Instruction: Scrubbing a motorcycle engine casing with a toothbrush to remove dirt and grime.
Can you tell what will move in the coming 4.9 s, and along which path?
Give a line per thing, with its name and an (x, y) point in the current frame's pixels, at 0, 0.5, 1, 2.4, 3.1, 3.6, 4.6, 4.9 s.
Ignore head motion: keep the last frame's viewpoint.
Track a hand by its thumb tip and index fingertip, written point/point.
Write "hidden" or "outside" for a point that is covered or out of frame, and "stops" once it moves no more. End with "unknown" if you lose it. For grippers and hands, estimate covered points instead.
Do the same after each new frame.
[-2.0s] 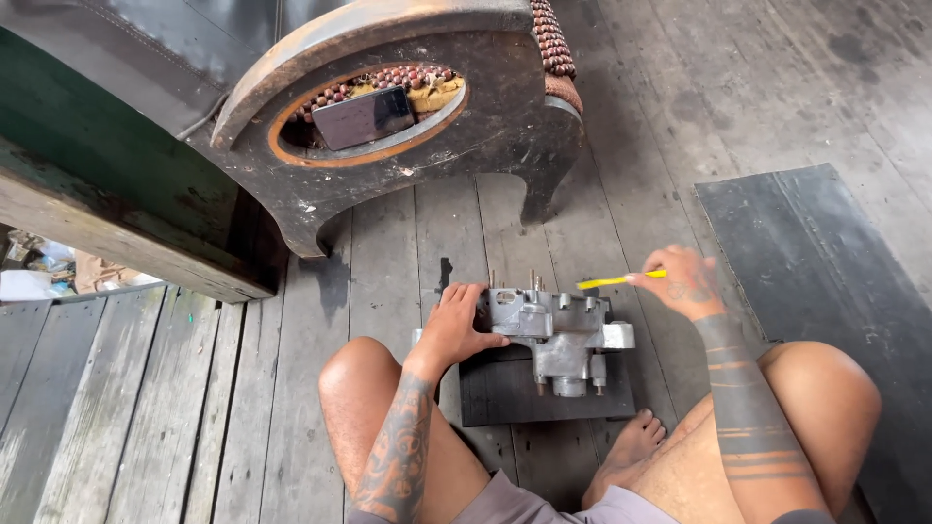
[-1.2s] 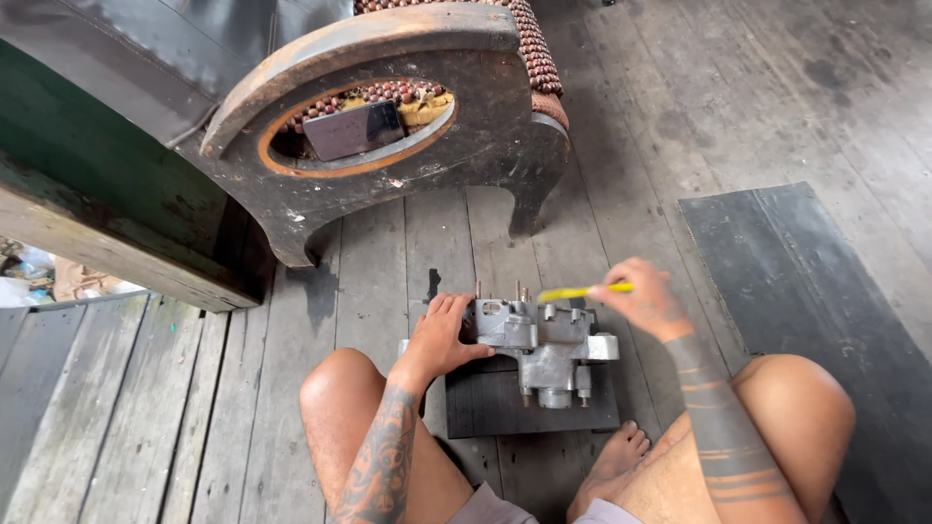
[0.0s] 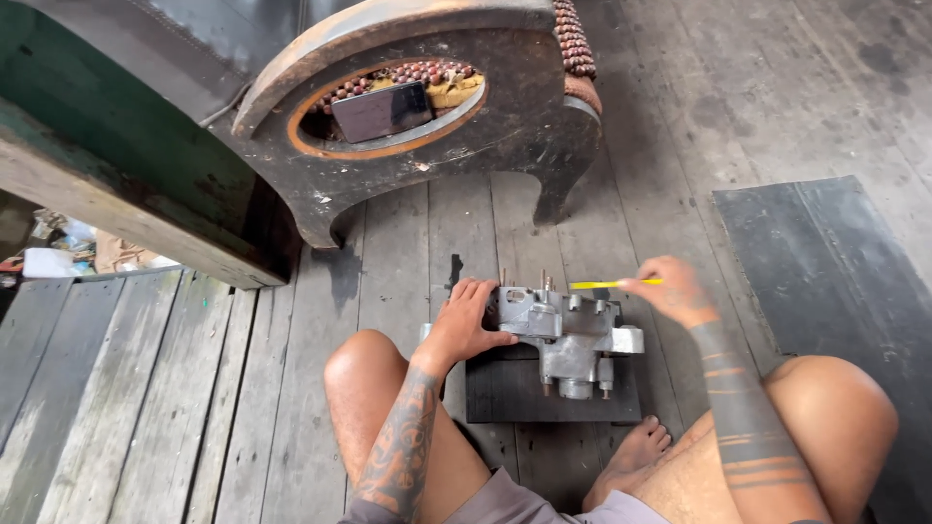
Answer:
yellow toothbrush: (615, 284) (605, 294) (623, 282) (641, 286) (641, 285) (603, 308) (607, 301) (610, 297)
left hand: (515, 341)/(495, 286) (494, 296)/(468, 268) (477, 282)/(472, 287) stops
right hand: (617, 288)/(635, 288) (615, 293)/(631, 293) (626, 288)/(643, 289) (641, 289)/(661, 289) (646, 290)/(667, 290) (615, 301)/(622, 299) (613, 296)/(635, 294) (616, 293)/(639, 292)

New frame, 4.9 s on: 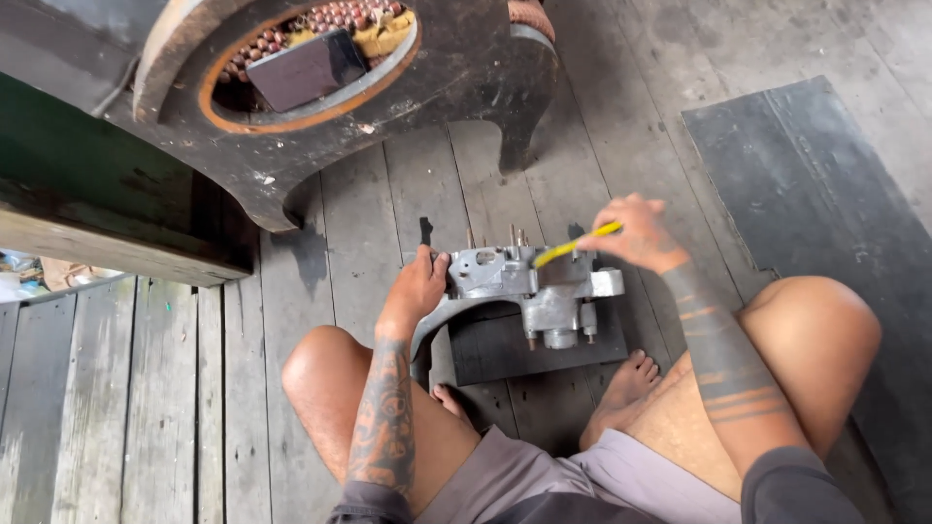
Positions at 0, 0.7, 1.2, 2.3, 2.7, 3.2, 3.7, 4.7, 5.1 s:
yellow toothbrush: (575, 243) (582, 237) (574, 231) (590, 211) (565, 216) (568, 202) (562, 209) (572, 205) (560, 213)
right hand: (580, 238)/(604, 233) (584, 237)/(608, 230) (574, 227)/(601, 225) (584, 213)/(609, 211) (568, 217)/(594, 214) (569, 209)/(595, 207) (563, 216)/(590, 213) (577, 208)/(599, 208) (568, 211)/(594, 209)

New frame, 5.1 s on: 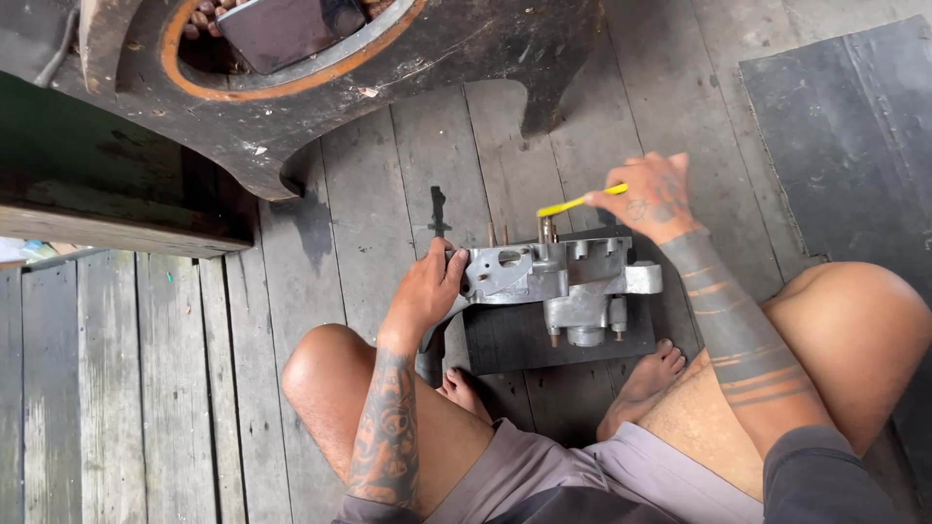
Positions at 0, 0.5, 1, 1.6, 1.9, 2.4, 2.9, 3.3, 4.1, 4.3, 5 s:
yellow toothbrush: (581, 201) (579, 212) (582, 212) (618, 192) (637, 210) (604, 264) (540, 288) (549, 283) (558, 283) (531, 267) (533, 283)
left hand: (461, 250)/(451, 262) (466, 256)/(454, 267) (466, 255)/(453, 265) (467, 259)/(453, 264) (460, 261)/(448, 263) (452, 266)/(443, 254) (456, 263)/(449, 246) (463, 279)/(457, 255) (465, 277)/(453, 253) (464, 278)/(456, 259) (455, 277)/(458, 270)
right hand: (590, 199)/(620, 198) (583, 207)/(614, 202) (588, 206)/(619, 201) (612, 197)/(639, 196) (625, 219)/(659, 213) (628, 262)/(621, 242) (575, 302)/(557, 287) (573, 308)/(562, 286) (578, 310)/(576, 284) (560, 294)/(553, 269) (566, 293)/(549, 281)

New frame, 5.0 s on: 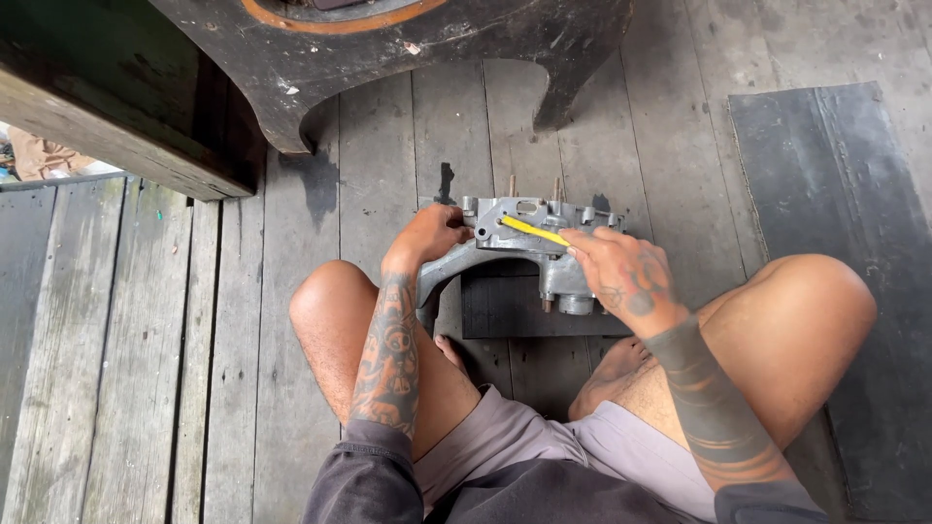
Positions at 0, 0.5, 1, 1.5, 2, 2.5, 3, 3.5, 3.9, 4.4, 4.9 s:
yellow toothbrush: (549, 236) (544, 217) (530, 225) (536, 218) (532, 222) (534, 227) (533, 229) (533, 300) (506, 290) (493, 320) (489, 292)
left hand: (466, 235)/(467, 231) (468, 233)/(469, 227) (461, 232)/(472, 222) (430, 228)/(441, 223) (433, 228)/(442, 226) (438, 230)/(442, 226) (442, 231)/(444, 224) (446, 233)/(449, 223) (444, 234)/(448, 224) (445, 234)/(447, 222) (436, 232)/(437, 222)
right hand: (579, 247)/(563, 237) (568, 212)/(556, 211) (552, 222)/(549, 225) (556, 205)/(550, 208) (554, 205)/(544, 207) (554, 215)/(545, 215) (554, 218)/(547, 220) (561, 311)/(551, 309) (513, 307)/(504, 303) (497, 329)/(491, 324) (489, 307)/(490, 304)

